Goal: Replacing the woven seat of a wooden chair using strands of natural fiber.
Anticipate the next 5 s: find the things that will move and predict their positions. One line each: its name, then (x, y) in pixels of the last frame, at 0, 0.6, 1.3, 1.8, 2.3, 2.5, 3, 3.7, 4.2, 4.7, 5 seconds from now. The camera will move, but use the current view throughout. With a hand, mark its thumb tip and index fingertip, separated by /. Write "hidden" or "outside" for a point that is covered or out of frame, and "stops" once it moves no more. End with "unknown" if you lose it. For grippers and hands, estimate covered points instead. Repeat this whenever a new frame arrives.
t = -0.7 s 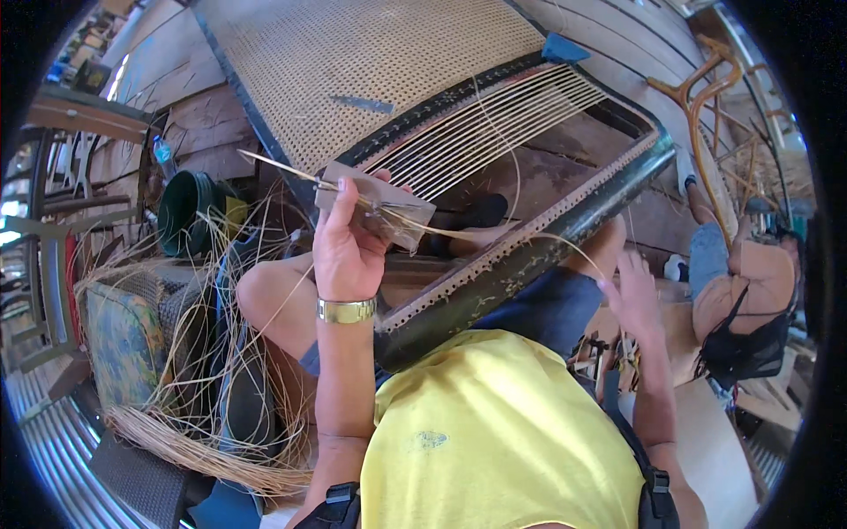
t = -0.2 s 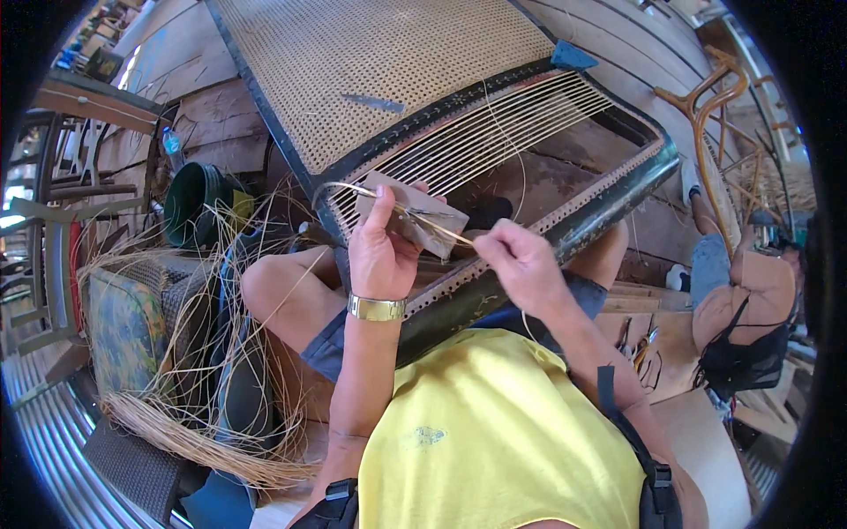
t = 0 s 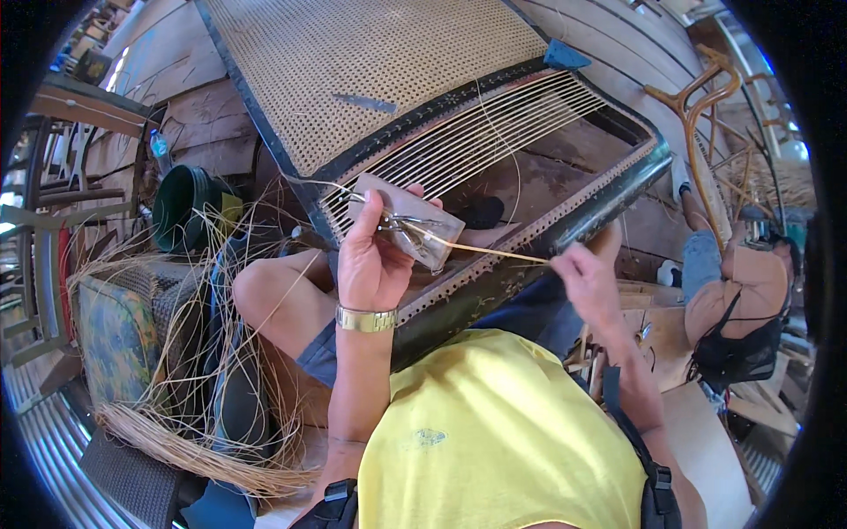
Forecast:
wooden block cane-shaving tool with blades: (406, 222) (411, 227) (417, 231) (391, 212) (362, 207) (349, 202) (321, 189) (457, 223) (489, 238) (482, 239) (492, 242)
long thin cane strand: (470, 247) (425, 230) (457, 239) (499, 248) (534, 261) (549, 268) (582, 276) (487, 250) (444, 168) (463, 208) (459, 198)
left hand: (367, 192)/(392, 188) (382, 204)/(396, 197) (404, 223)/(408, 204) (369, 202)/(375, 192) (343, 199)/(356, 181) (337, 198)/(347, 177) (304, 190)/(314, 177) (458, 214)/(452, 180) (493, 238)/(485, 209) (485, 230)/(482, 212) (493, 233)/(493, 217)
right hand: (557, 261)/(562, 269) (468, 254)/(476, 243) (550, 272)/(553, 278) (614, 301)/(618, 308) (663, 318)/(664, 322) (665, 324)/(666, 327) (690, 335)/(689, 336) (390, 186)/(411, 186) (396, 69)/(419, 76) (424, 171)/(453, 175) (369, 130)/(379, 133)

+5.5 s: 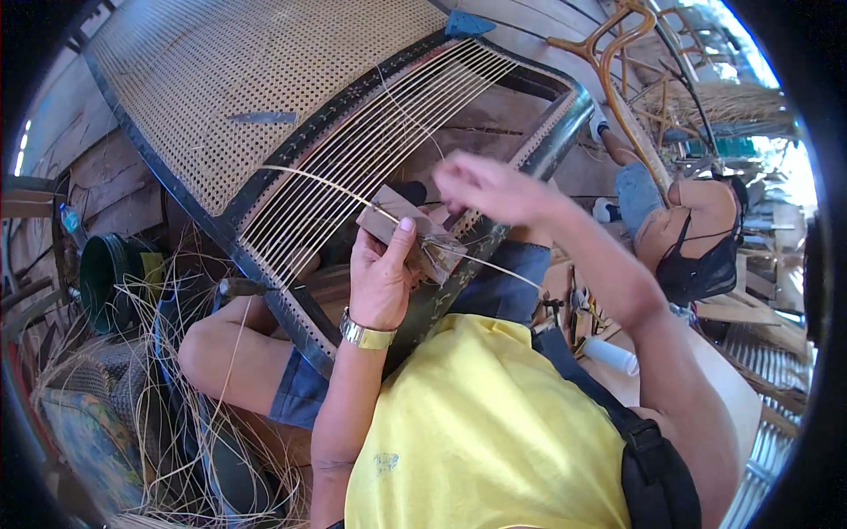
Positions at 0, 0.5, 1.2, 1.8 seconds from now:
long thin cane strand: (386, 214) (402, 217) (356, 197) (369, 199)
right hand: (437, 180)/(433, 176) (389, 170)/(387, 161) (458, 183)/(456, 171) (469, 252)/(474, 245)

